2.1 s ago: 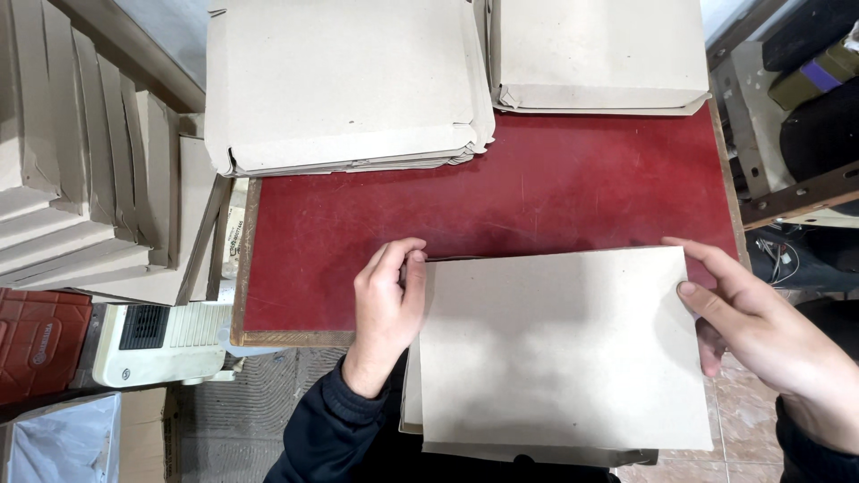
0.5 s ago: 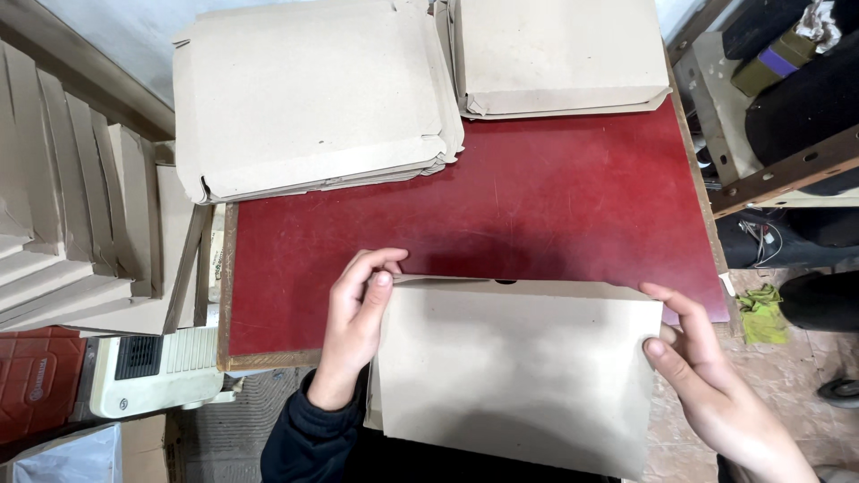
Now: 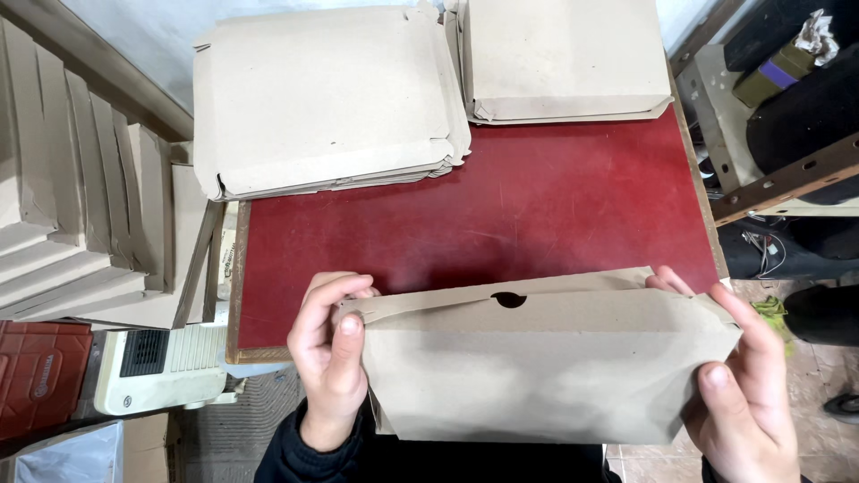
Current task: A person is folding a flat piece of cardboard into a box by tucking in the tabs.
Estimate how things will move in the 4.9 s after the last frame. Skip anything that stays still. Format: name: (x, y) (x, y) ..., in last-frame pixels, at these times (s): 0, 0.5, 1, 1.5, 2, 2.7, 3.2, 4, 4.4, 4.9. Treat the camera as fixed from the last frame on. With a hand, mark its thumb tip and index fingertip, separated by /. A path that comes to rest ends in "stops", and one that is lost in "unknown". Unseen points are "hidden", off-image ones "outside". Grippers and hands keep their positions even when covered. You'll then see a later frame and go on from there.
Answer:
folded cardboard box: (530, 360) (537, 380) (521, 368) (523, 364) (520, 368) (521, 356) (517, 353) (509, 304) stops
left hand: (353, 315)/(368, 284) (354, 315)/(354, 286) (364, 313)/(356, 286) (369, 320)/(358, 302) (372, 322)/(357, 303) (370, 309)/(378, 279) (387, 326)/(385, 300) (408, 440)/(360, 410) (459, 425)/(426, 412) (448, 430)/(407, 402)
right hand: (713, 370)/(716, 291) (705, 365)/(704, 289) (647, 334)/(651, 287) (649, 322)/(646, 286) (640, 315)/(631, 277) (649, 300)/(640, 242) (646, 285)/(634, 224) (676, 307)/(641, 216) (670, 267)/(628, 227) (655, 272)/(627, 228)

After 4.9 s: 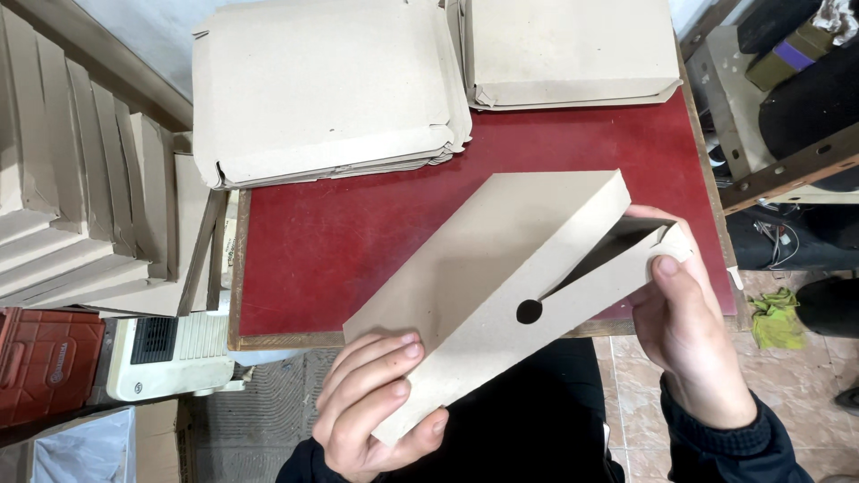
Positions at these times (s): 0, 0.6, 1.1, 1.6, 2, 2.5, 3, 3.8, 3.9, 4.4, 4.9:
folded cardboard box: (503, 288) (507, 285) (520, 285) (518, 276) (524, 257) (524, 268) (519, 263) (502, 257) (510, 258) (675, 236) (573, 242)
left hand: (443, 416)/(402, 387) (442, 419)/(394, 400) (487, 433)/(440, 420) (389, 372)/(351, 310) (353, 213)/(351, 174) (384, 230)/(362, 188) (361, 213)/(364, 182) (385, 218)/(365, 179) (383, 234)/(365, 195) (558, 378)/(561, 355) (518, 317)/(515, 286)
right hand: (658, 258)/(630, 214) (653, 249)/(624, 194) (670, 238)/(648, 191) (694, 251)/(631, 202) (671, 249)/(658, 210) (663, 250)/(644, 206) (657, 255)/(648, 221) (619, 241)/(601, 217) (627, 244)/(607, 219) (820, 312)/(799, 265) (631, 367)/(654, 334)

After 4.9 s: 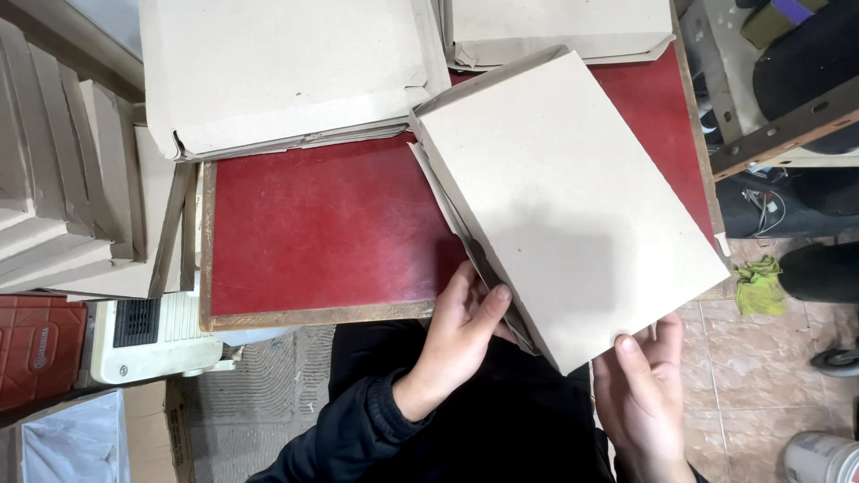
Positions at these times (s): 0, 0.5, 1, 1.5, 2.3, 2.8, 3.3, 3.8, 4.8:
folded cardboard box: (564, 212) (554, 233) (547, 232) (543, 222) (539, 211) (530, 213) (532, 227) (531, 226) (524, 227)
left hand: (507, 291)/(503, 260) (482, 285)/(487, 269) (482, 287)/(488, 271) (482, 287)/(491, 271) (486, 288)/(490, 262) (497, 305)/(473, 255) (475, 306)/(472, 264) (475, 310)/(475, 264) (473, 309)/(456, 253)
right hand: (620, 339)/(645, 306) (674, 356)/(670, 384) (554, 338)/(528, 324) (549, 334)/(519, 312) (550, 334)/(503, 291) (519, 356)/(506, 300) (637, 340)/(661, 285) (636, 331)/(655, 286) (635, 327)/(633, 306)

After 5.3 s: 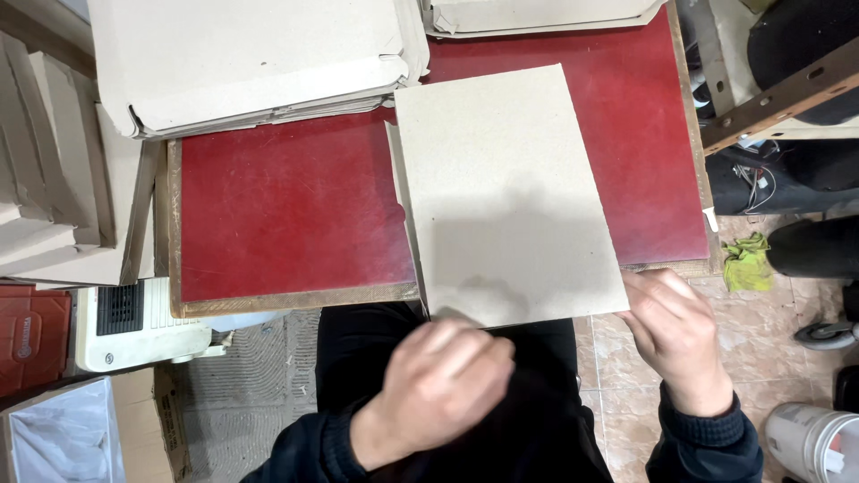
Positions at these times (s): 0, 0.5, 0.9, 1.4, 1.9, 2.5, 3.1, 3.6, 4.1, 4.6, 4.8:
folded cardboard box: (505, 197) (498, 193) (494, 194) (495, 193) (491, 192) (492, 193) (491, 193) (495, 204) (494, 212) (556, 283) (555, 288)
left hand: (510, 355)/(506, 344) (562, 340)/(565, 316) (564, 327)/(564, 324) (577, 314)/(568, 328) (574, 312)/(567, 329) (570, 313)/(574, 321) (582, 312)/(583, 319) (475, 289)/(497, 266) (470, 295)/(490, 267) (489, 362)/(497, 358) (476, 375)/(486, 374)
right hand: (612, 307)/(614, 286) (603, 303)/(609, 292) (601, 301)/(601, 288) (600, 299)/(602, 286) (604, 298)/(601, 292) (606, 305)/(597, 287) (582, 306)/(590, 283) (578, 288)/(573, 275) (596, 305)/(572, 283) (624, 314)/(648, 248) (620, 308)/(644, 256)

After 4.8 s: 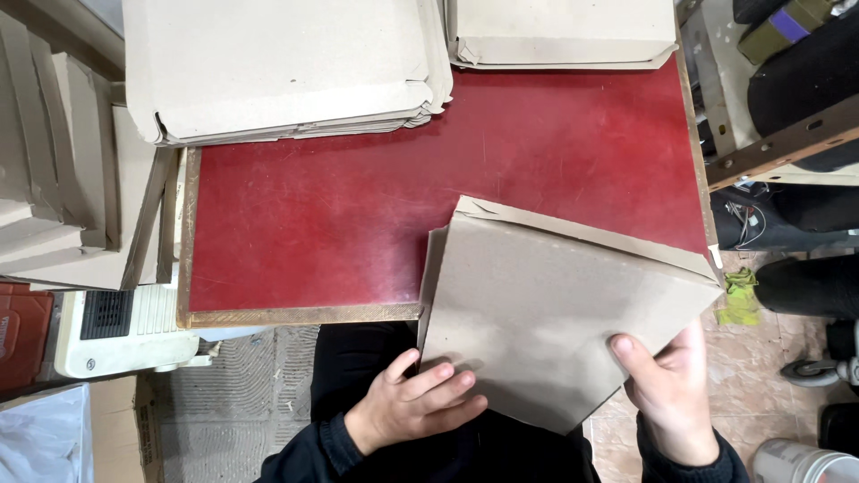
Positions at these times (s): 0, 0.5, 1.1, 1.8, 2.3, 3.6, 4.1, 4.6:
folded cardboard box: (557, 315) (589, 290) (549, 344) (544, 344) (533, 337) (555, 334) (582, 352) (581, 344)
left hand: (474, 400)/(485, 399) (435, 372)/(416, 315) (441, 350)/(439, 284) (434, 341)/(436, 282) (445, 344)/(440, 281) (510, 409)/(472, 346) (552, 455)/(543, 332) (529, 443)/(550, 332)
right hand: (620, 339)/(644, 288) (679, 330)/(682, 270) (615, 357)/(614, 308) (611, 360)/(609, 304) (604, 344)/(592, 290) (612, 332)/(656, 272) (602, 293)/(641, 238) (621, 327)/(651, 272)

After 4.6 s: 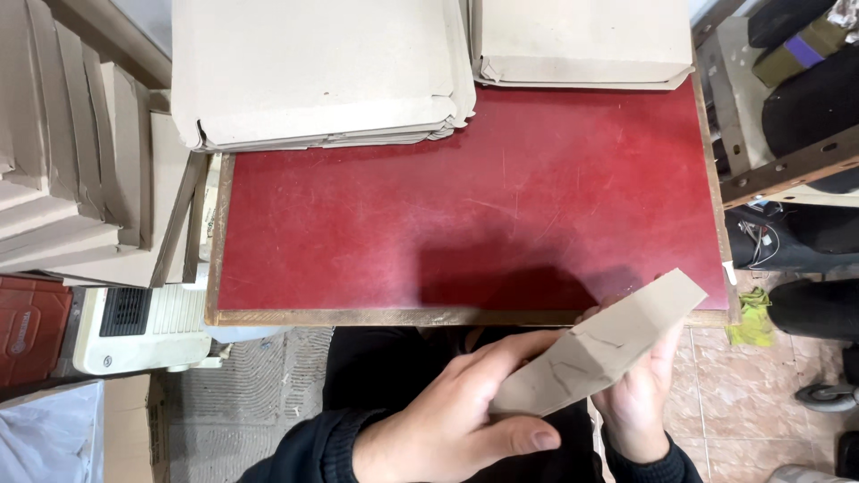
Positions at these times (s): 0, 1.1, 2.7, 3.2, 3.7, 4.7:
folded cardboard box: (597, 349) (581, 291) hidden hidden hidden hidden
left hand: (552, 435)/(568, 334) (448, 376)/(441, 325) unknown
right hand: (636, 335)/(665, 282) (670, 296)/(686, 264) (588, 296)/(590, 252) (590, 298)/(590, 257) (589, 303)/(578, 284) (571, 304)/(556, 300)

